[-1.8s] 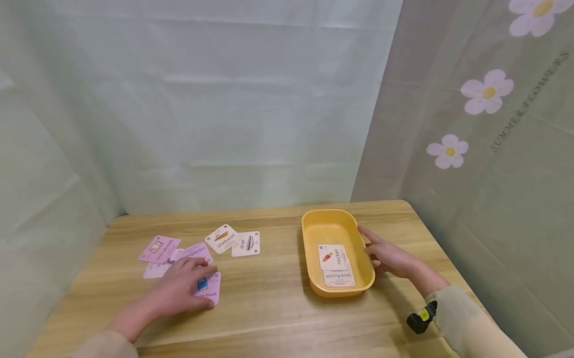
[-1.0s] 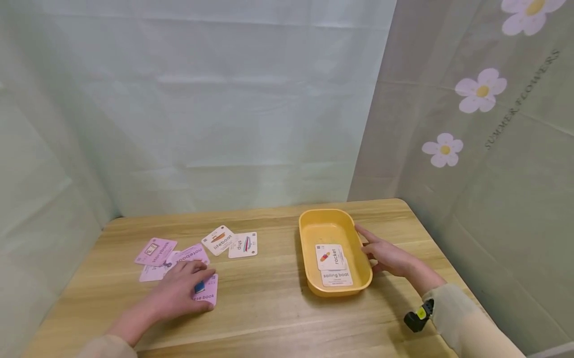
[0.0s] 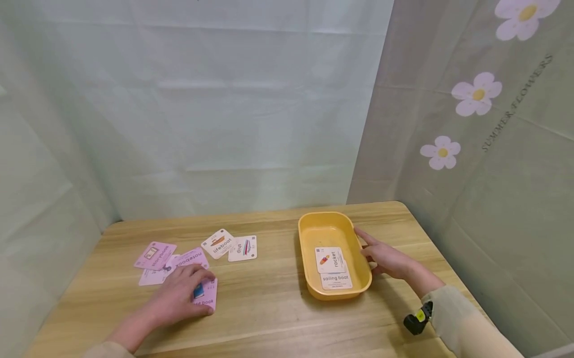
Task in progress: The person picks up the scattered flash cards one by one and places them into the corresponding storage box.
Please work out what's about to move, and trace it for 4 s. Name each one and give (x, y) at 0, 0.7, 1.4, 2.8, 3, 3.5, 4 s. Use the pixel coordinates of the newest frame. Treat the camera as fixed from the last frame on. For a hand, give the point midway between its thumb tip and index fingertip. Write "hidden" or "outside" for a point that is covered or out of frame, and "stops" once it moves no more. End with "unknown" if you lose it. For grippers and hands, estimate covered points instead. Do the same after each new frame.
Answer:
pink Chinese book flash card: (202, 293) (201, 294) (197, 297) (201, 294) (205, 293) (215, 289) (230, 269)
left hand: (205, 294) (205, 293) (198, 280) (197, 275) (201, 274) (208, 270) (221, 251)

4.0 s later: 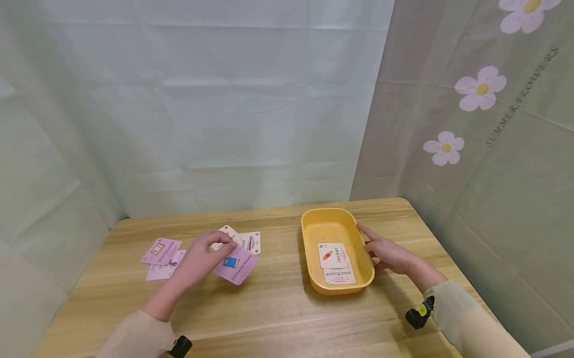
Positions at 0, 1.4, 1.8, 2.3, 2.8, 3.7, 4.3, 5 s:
pink Chinese book flash card: (234, 265) (276, 243) (287, 240) (310, 237) (323, 240) (329, 257) (329, 265) (331, 270)
left hand: (225, 247) (264, 226) (275, 223) (297, 222) (313, 224) (329, 242) (331, 251) (332, 251)

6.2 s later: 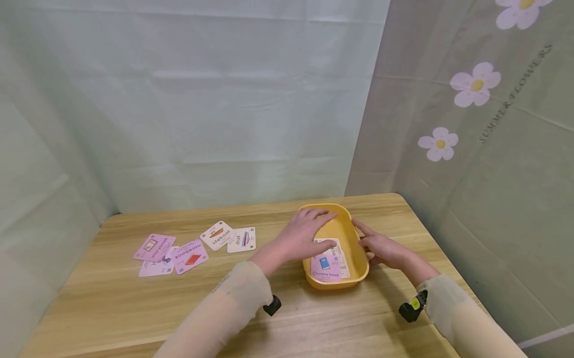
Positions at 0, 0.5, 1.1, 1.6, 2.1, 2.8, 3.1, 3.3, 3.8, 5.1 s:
left hand: (327, 228) (312, 226) (292, 234) (265, 235) (233, 231) (210, 233) (203, 237) stops

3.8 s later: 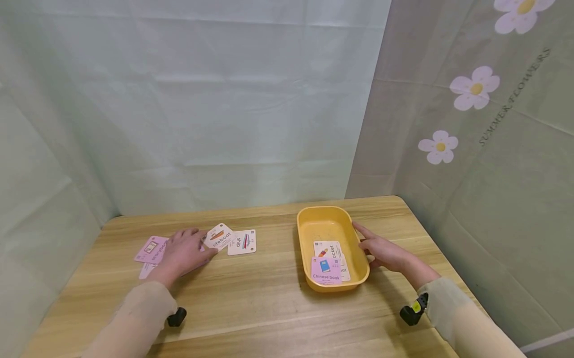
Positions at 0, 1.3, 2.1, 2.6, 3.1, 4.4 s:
left hand: (201, 240) (201, 241) (201, 240) (197, 238) (192, 233) (189, 226)

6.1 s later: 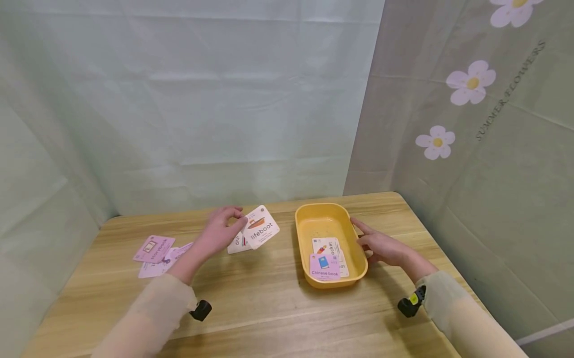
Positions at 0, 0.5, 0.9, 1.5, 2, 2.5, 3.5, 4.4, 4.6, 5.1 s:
cream lifeboat flash card: (259, 227) (273, 227) (289, 225) (302, 226) (310, 227) (321, 233) (325, 247) (324, 248) stops
left hand: (235, 222) (251, 221) (266, 219) (281, 218) (291, 217) (303, 224) (310, 236) (311, 238) (310, 236) (313, 228)

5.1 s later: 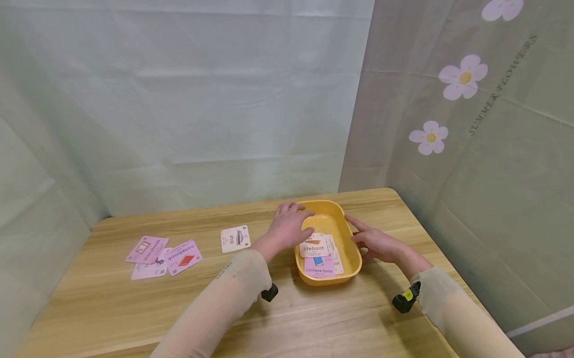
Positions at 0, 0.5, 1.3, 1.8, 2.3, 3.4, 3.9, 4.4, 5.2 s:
left hand: (305, 222) (309, 219) (296, 218) (272, 218) (250, 212) (215, 228) (214, 236) stops

